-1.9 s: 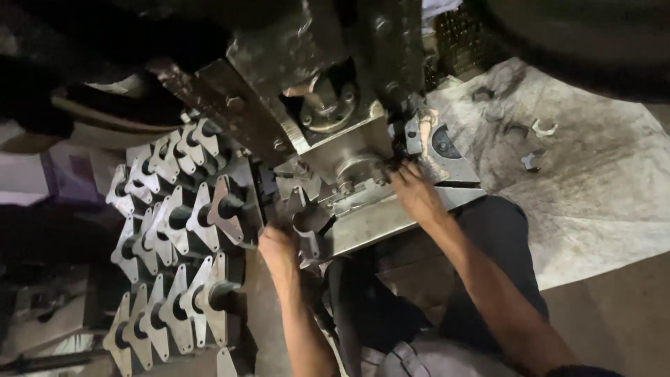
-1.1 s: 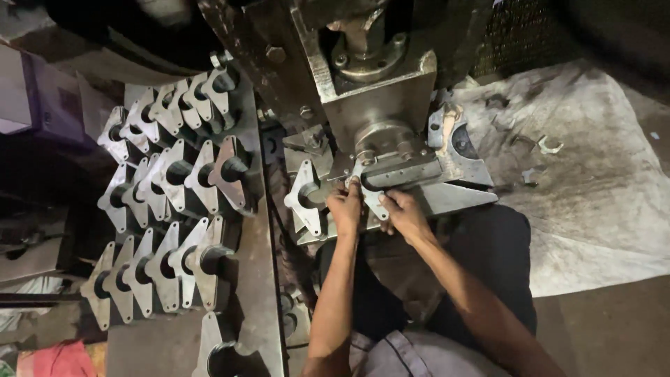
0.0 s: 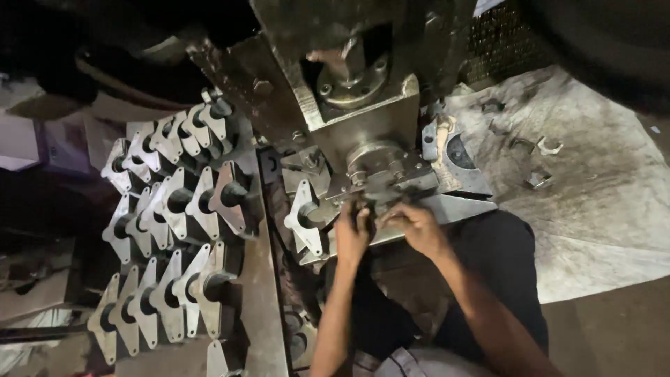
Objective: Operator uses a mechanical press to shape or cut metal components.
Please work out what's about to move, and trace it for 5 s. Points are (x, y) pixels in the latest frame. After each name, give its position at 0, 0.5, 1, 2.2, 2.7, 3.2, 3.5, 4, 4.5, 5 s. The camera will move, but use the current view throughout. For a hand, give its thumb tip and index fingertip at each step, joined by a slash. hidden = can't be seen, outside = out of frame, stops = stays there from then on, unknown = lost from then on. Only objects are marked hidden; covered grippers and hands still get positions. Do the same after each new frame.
winged metal plate: (379, 204) (375, 196) (395, 186) hidden hidden hidden hidden hidden hidden hidden
winged metal plate: (298, 218) (298, 218) (316, 219) (365, 205) (372, 202) (376, 198) (375, 198) (411, 174) hidden hidden
winged metal plate: hidden hidden hidden (302, 214) (302, 214) (302, 214) (302, 214) (340, 224) (366, 202) (363, 204)
left hand: (363, 206)/(364, 199) (307, 222)/(291, 222) (301, 215)/(293, 219) (374, 240)/(364, 234) (356, 197)/(358, 192) (338, 232)/(337, 224) (301, 225)/(285, 232) (333, 225)/(327, 229) (361, 194)/(360, 205) (373, 236)/(374, 241)
right hand: (394, 213)/(386, 212) (397, 205)/(388, 200) (415, 187)/(413, 173) (386, 198)/(377, 212) (410, 197)/(397, 194) (400, 207)/(393, 204) (397, 206)/(391, 196) (423, 181)/(418, 170) (400, 200)/(390, 208) (378, 210)/(376, 218)

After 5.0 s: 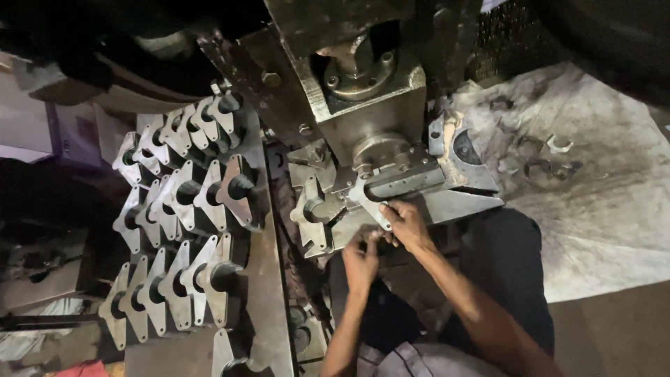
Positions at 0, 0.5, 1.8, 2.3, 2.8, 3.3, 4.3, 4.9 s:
winged metal plate: (365, 200) (372, 202) (380, 191) (423, 165) hidden hidden hidden hidden
winged metal plate: (304, 214) (304, 214) (309, 205) (338, 217) (369, 205) (363, 200) (374, 207) (383, 189)
left hand: (374, 232)/(376, 237) (375, 231)/(361, 214) (308, 211)/(290, 219) (322, 216)/(322, 220) (353, 190)/(357, 203) (355, 223)/(354, 230) (359, 202)/(358, 197) (367, 231)/(369, 232)
right hand: (380, 207)/(377, 214) (401, 192)/(383, 215) (396, 201)/(393, 184) (435, 171)/(430, 167) (382, 207)/(375, 213) (379, 204)/(374, 212) (406, 209)/(397, 208) (406, 200)/(400, 195)

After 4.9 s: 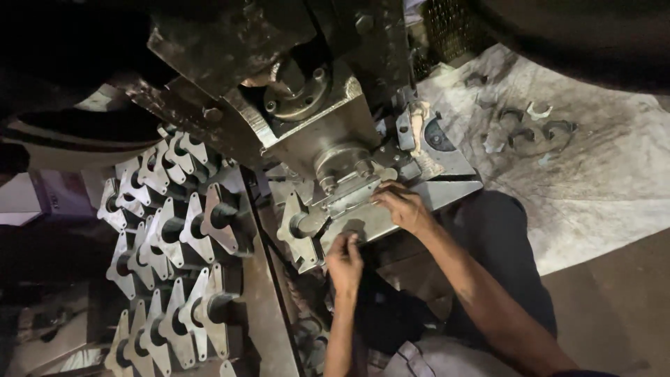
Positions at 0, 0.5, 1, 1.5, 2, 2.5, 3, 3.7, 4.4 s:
winged metal plate: (356, 196) (351, 197) (394, 171) hidden hidden hidden hidden hidden hidden
winged metal plate: (290, 228) (289, 222) (327, 232) (338, 216) (326, 210) (336, 216) (339, 220) (342, 211) (358, 189)
winged metal plate: hidden hidden (279, 233) (279, 233) (279, 233) (279, 233) (279, 233) (279, 233) (307, 232)
left hand: (351, 238)/(353, 239) (283, 226)/(273, 243) (323, 230)/(326, 242) (332, 198)/(334, 213) (359, 263)/(358, 267) (353, 231)/(339, 218) (342, 218)/(345, 217) (305, 246)/(301, 243) (302, 236)/(301, 246)
right hand: (383, 202)/(375, 198) (380, 199)/(375, 183) (412, 170)/(407, 162) (355, 215)/(352, 220) (351, 213)/(349, 219) (381, 195)/(366, 222) (368, 224)/(366, 227) (373, 208)/(363, 208) (389, 187)/(380, 173)

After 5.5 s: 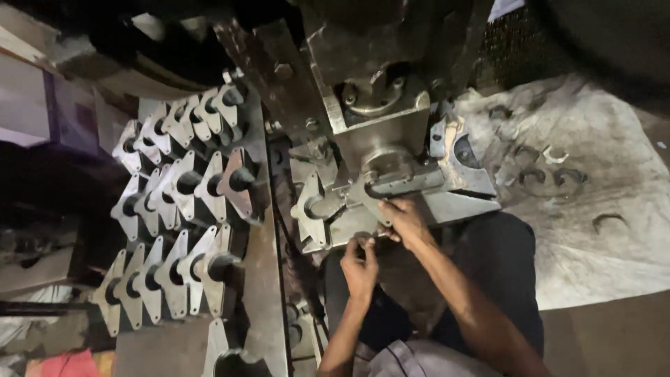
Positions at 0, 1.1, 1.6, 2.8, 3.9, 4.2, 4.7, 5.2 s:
winged metal plate: (367, 199) (382, 198) (388, 199) hidden hidden hidden hidden hidden
winged metal plate: (304, 210) (304, 210) (316, 209) (372, 209) (382, 208) (375, 213) (382, 204) (381, 207)
left hand: (371, 240)/(368, 243) (373, 237)/(375, 233) (302, 224)/(290, 228) (366, 199)/(365, 216) (383, 227)/(371, 209) (361, 210)/(361, 210) (384, 249)/(388, 248) (307, 228)/(291, 234)
right hand: (383, 206)/(379, 216) (412, 207)/(403, 202) (418, 210)/(404, 203) (392, 218)/(387, 226) (413, 200)/(397, 215) (415, 212)/(410, 209) (416, 214)/(399, 207) (410, 213)/(399, 207)

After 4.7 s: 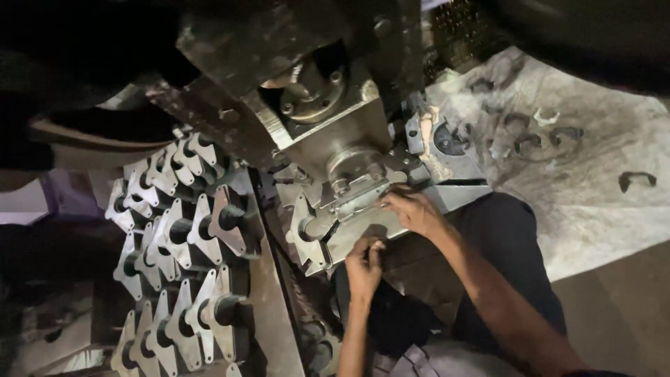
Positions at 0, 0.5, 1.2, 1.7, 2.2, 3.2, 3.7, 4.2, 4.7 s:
winged metal plate: (362, 199) (362, 202) (407, 156) (460, 166) (519, 178) stops
winged metal plate: (298, 230) (297, 223) (325, 233) (354, 206) (353, 202) (356, 216) (360, 207) (363, 205) (392, 178)
winged metal plate: hidden hidden (291, 232) (291, 232) (291, 232) (291, 232) (291, 232) (299, 223) (304, 228)
left hand: (374, 242)/(377, 240) (298, 236)/(283, 245) (323, 241)/(323, 245) (349, 203)/(347, 217) (358, 230)/(358, 234) (357, 218)/(360, 219) (361, 244)/(366, 241) (301, 241)/(291, 237) (292, 242)/(287, 248)
right hand: (396, 202)/(379, 199) (391, 202)/(379, 199) (416, 168)/(414, 166) (370, 215)/(366, 219) (367, 213)/(366, 219) (375, 229)/(367, 229) (395, 210)/(376, 209) (389, 207)/(376, 198) (408, 190)/(403, 170)

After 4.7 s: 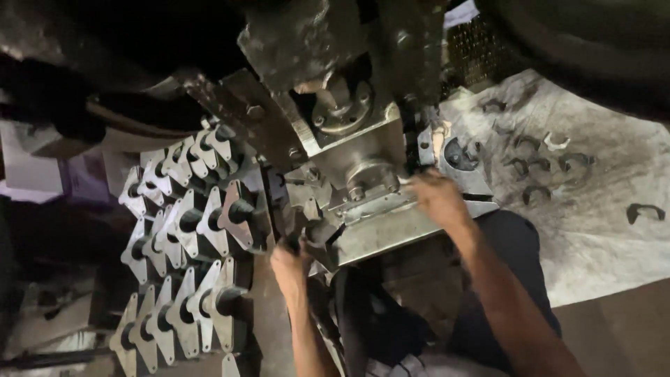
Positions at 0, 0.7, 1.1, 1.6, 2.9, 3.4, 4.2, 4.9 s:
winged metal plate: (313, 226) (369, 209) (364, 207) (370, 211) (375, 204) (393, 189) hidden hidden
winged metal plate: hidden (304, 232) (304, 232) (304, 232) (310, 220) (303, 225) (365, 208) (369, 208)
left hand: (300, 238)/(294, 245) (360, 201)/(359, 218) (374, 248)/(374, 251) (375, 227)/(358, 216) (306, 236)/(292, 239) (295, 237)/(292, 241) (354, 200)/(357, 216) (371, 229)/(359, 210)
right hand: (420, 195)/(416, 175) (382, 216)/(375, 223) (383, 214)/(378, 219) (414, 195)/(396, 218) (408, 214)/(390, 212) (404, 198)/(405, 184) (380, 217)/(377, 225) (399, 200)/(389, 218)

